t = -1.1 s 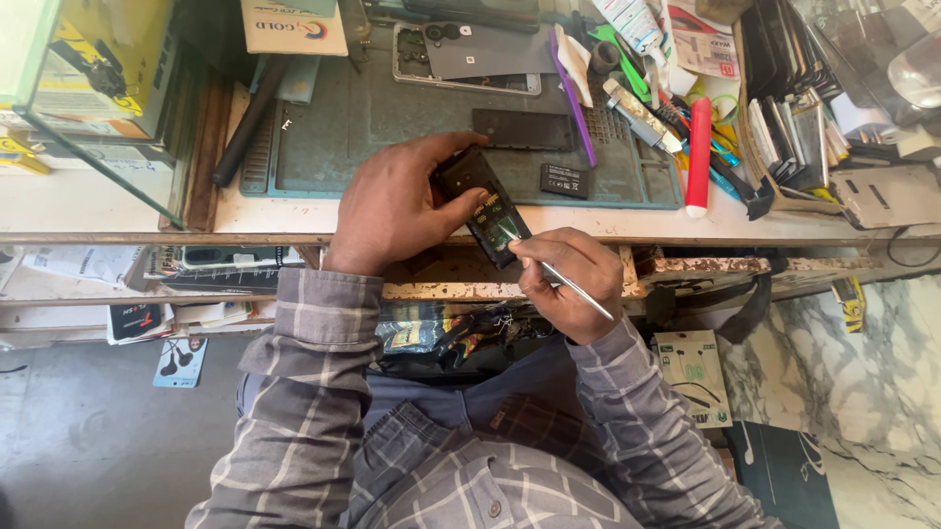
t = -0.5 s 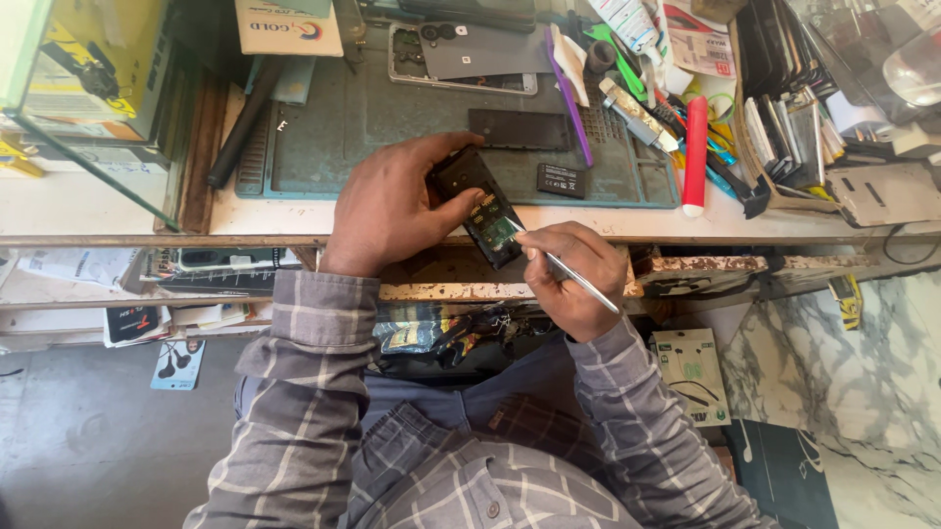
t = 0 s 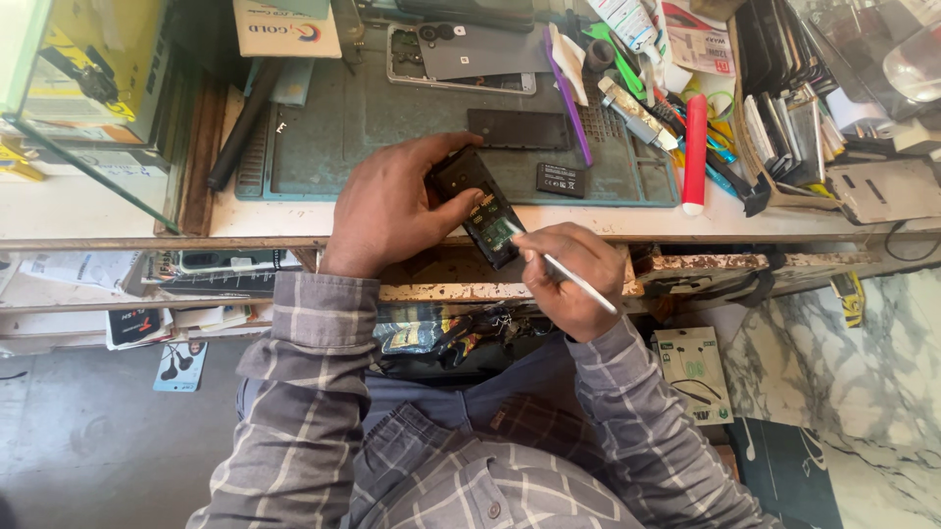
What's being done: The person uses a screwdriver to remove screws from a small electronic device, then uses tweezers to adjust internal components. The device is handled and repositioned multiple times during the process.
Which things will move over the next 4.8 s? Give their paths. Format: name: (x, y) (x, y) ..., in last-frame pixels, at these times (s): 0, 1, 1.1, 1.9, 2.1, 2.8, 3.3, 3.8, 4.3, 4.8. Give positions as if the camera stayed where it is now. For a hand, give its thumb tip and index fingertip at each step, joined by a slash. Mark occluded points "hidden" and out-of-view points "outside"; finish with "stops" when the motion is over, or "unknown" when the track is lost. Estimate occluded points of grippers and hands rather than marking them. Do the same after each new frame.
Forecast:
metal tweezers: (562, 269) (562, 273) (566, 264) (562, 272) (564, 269) (550, 279) (558, 273) (588, 266) (567, 272) (655, 220)
right hand: (528, 251)/(521, 235) (533, 252)/(524, 236) (534, 250)/(525, 233) (529, 253)/(521, 236) (530, 254)/(520, 236) (522, 261)/(514, 243) (526, 257)/(521, 240) (552, 247)/(552, 237) (541, 255)/(537, 242) (645, 228)/(627, 166)

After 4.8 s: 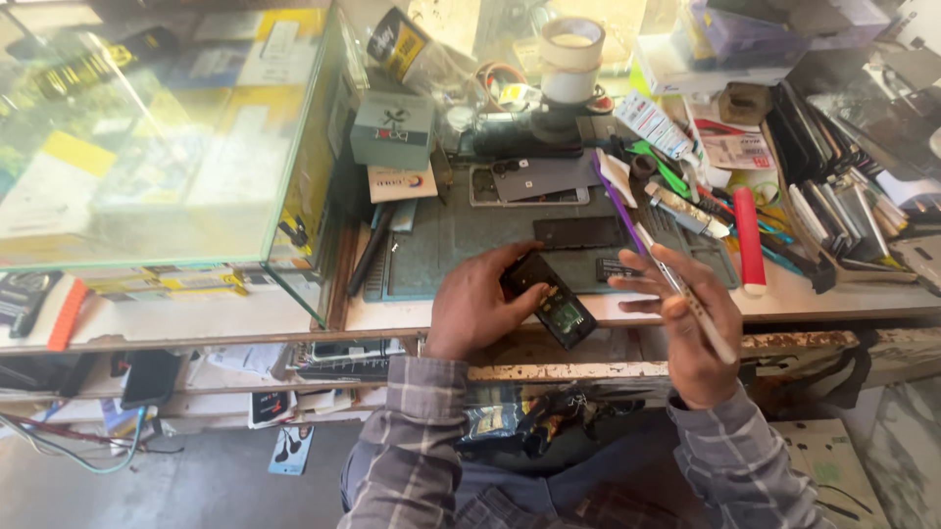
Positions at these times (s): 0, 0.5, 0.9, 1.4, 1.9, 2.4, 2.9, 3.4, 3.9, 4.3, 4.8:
metal tweezers: (687, 298) (625, 317) (639, 314) (694, 300) (675, 302) (657, 322) (661, 319) (718, 312) (682, 306) (671, 327) (695, 310)
right hand: (676, 305)/(658, 255) (604, 306)/(600, 289) (613, 308)/(604, 290) (681, 288)/(654, 257) (672, 310)/(635, 272) (616, 314)/(620, 295) (626, 316)/(625, 295) (688, 305)/(671, 284) (651, 292)/(648, 286) (637, 313)/(641, 312) (638, 313)/(659, 283)

